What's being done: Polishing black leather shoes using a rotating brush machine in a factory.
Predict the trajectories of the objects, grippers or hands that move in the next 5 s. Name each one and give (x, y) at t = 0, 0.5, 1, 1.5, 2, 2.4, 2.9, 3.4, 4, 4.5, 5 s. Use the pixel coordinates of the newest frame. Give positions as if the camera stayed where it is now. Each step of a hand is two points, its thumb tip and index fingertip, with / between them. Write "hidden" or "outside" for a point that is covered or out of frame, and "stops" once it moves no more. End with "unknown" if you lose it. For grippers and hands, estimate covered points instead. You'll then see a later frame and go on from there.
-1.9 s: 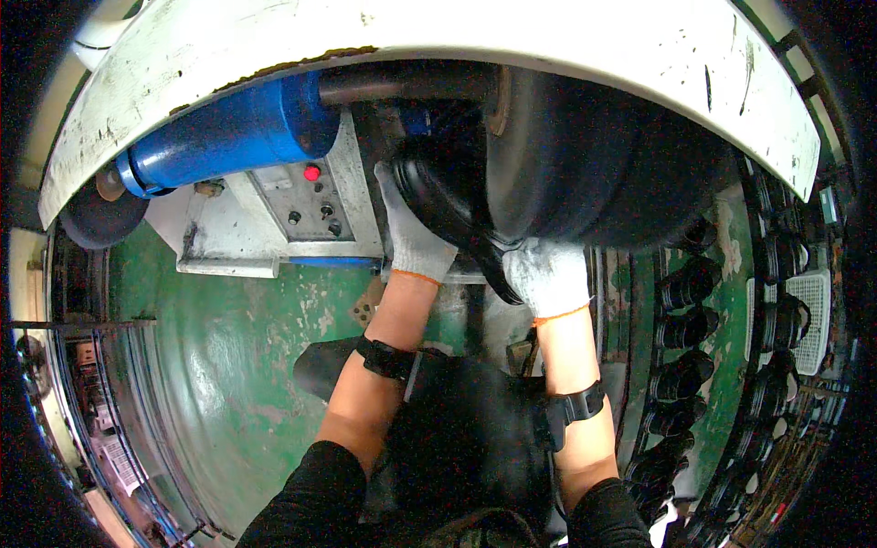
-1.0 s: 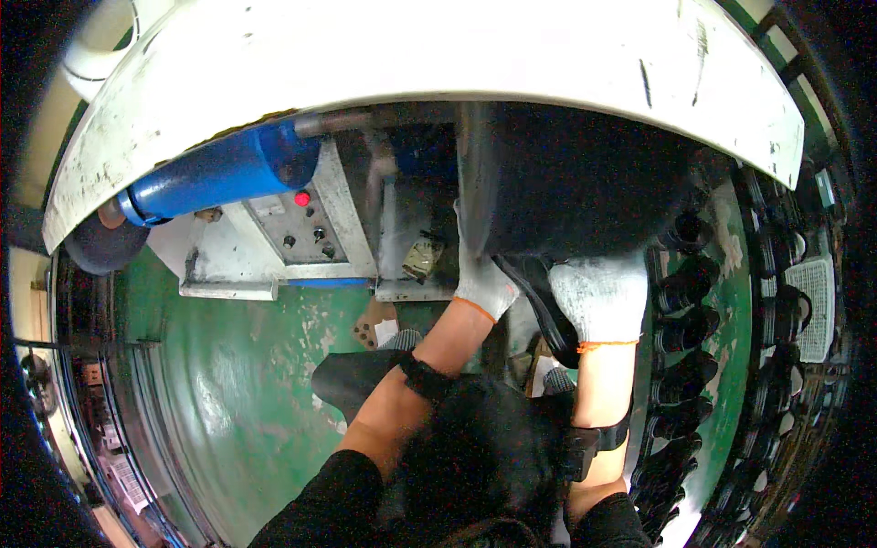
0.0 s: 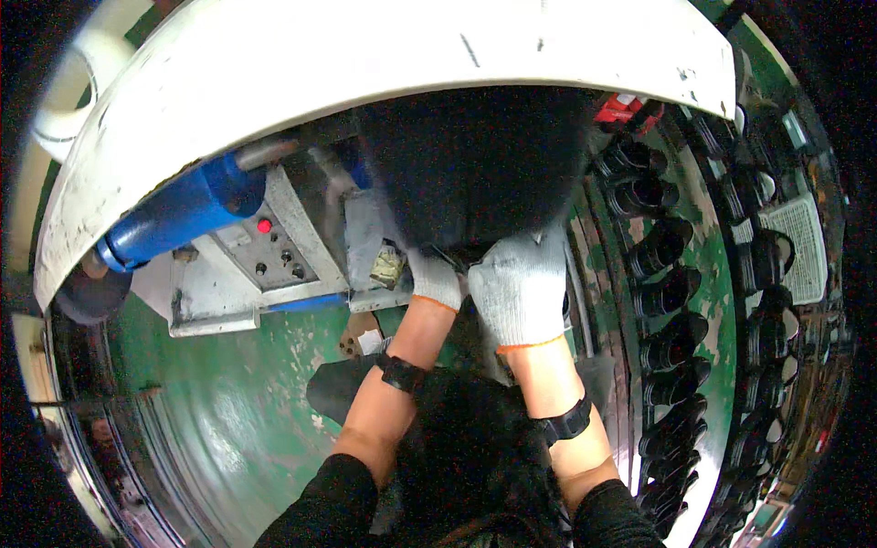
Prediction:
black leather shoe: (473, 255) (497, 274) (489, 331) (621, 509) outside outside (647, 546) (647, 546) hidden hidden hidden
black leather shoe: hidden hidden hidden (663, 536) (663, 536) (663, 536) (641, 541) (630, 536) (447, 359) (423, 288) (410, 262)
left hand: (410, 223)/(446, 198) (439, 222)/(510, 215) (410, 269)/(518, 273) (609, 410)/(632, 393) (636, 432)/(639, 427) (623, 413)/(626, 409) (610, 423)/(615, 422) (577, 424)/(601, 435) (395, 292)/(457, 275) (368, 215)/(432, 203) (349, 188)/(391, 183)
right hand: (488, 259)/(488, 240) (546, 287)/(511, 258) (505, 426)/(509, 393) outside/(607, 544) outside outside (622, 529)/(623, 534) (589, 545)/(598, 547) (523, 316)/(486, 327) (481, 228)/(452, 223) (448, 227)/(451, 211)

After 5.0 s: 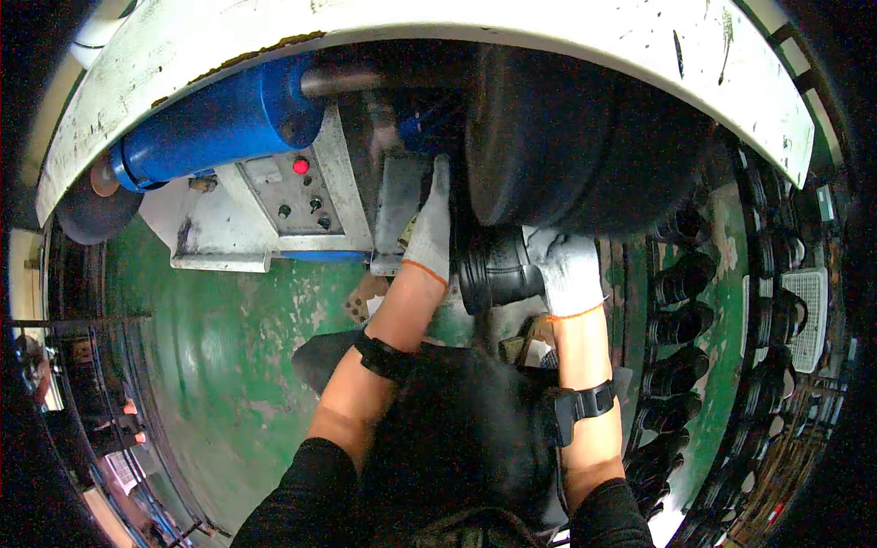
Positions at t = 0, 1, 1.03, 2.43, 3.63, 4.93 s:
black leather shoe: (493, 260) (484, 275) (482, 275) (461, 228) (549, 279) (533, 263)
left hand: (434, 162)/(470, 165) (435, 177)/(459, 184) (438, 176)/(463, 185) (480, 198)/(476, 168) (498, 194)/(523, 182) (484, 209)/(527, 208)
right hand: (526, 229)/(530, 213) (519, 228)/(521, 206) (516, 231)/(519, 209) (537, 228)/(542, 194) (587, 245)/(591, 237) (568, 287)/(563, 258)

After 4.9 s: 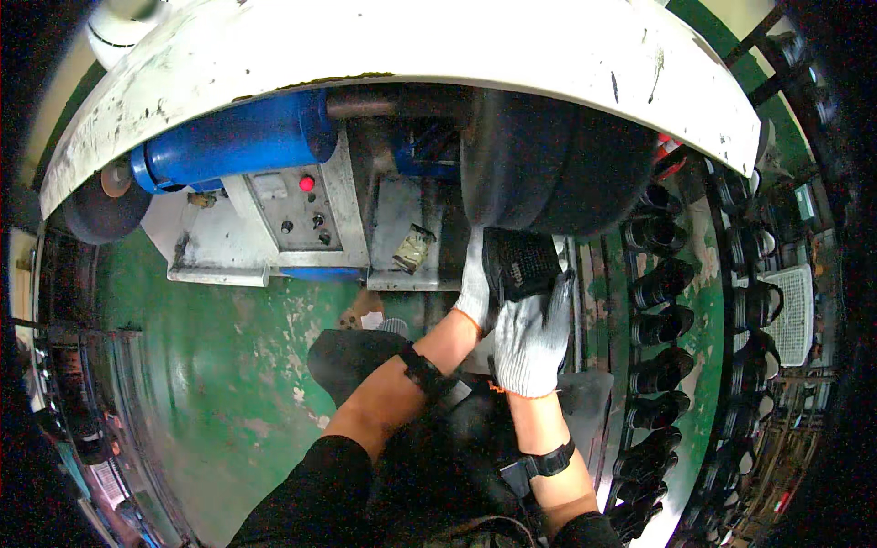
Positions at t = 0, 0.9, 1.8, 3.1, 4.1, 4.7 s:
black leather shoe: (521, 267) (611, 446) outside hidden hidden hidden
black leather shoe: hidden (630, 522) (630, 522) (522, 365) (486, 272) (468, 245)
left hand: (476, 225)/(515, 224) (568, 388)/(592, 393) (582, 400)/(580, 395) (495, 320)/(540, 311) (433, 182)/(454, 184) (438, 188)/(461, 184)
right hand: (553, 288)/(547, 263) (635, 476)/(631, 470) (611, 538)/(622, 539) (531, 428)/(537, 420) (546, 228)/(539, 220) (507, 253)/(514, 248)

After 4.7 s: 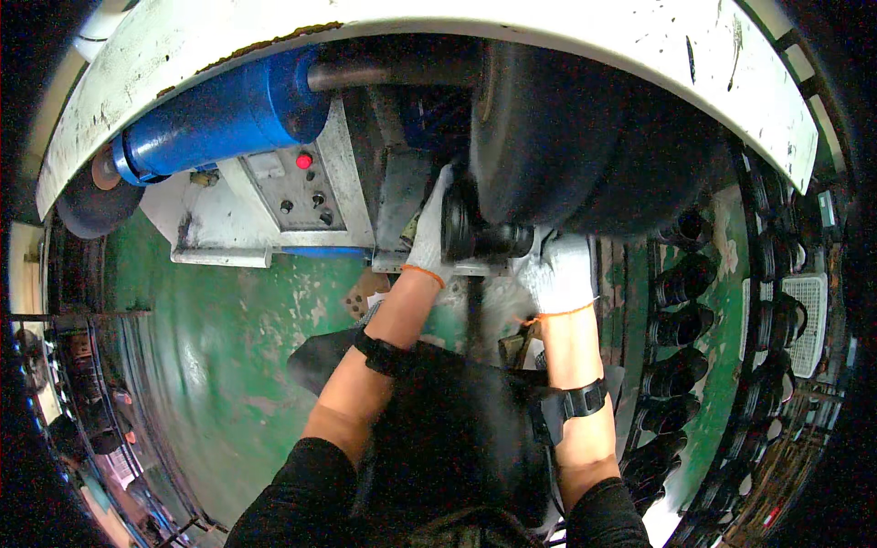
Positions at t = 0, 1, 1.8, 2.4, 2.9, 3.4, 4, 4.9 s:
black leather shoe: (482, 230) (467, 267) (484, 224) (433, 189) (527, 275) (579, 289) (529, 244) (590, 362)
left hand: (449, 168)/(475, 163) (460, 184)/(501, 190) (511, 189)/(504, 156) (368, 148)/(409, 125) (456, 165)/(500, 155) (572, 213)/(577, 189) (476, 188)/(520, 176) (549, 309)/(616, 324)
right hand: (525, 242)/(533, 237) (545, 238)/(542, 201) (576, 235)/(581, 211) (491, 239)/(494, 215) (563, 211)/(567, 178) (630, 238)/(633, 247) (536, 250)/(540, 233) (610, 452)/(610, 425)

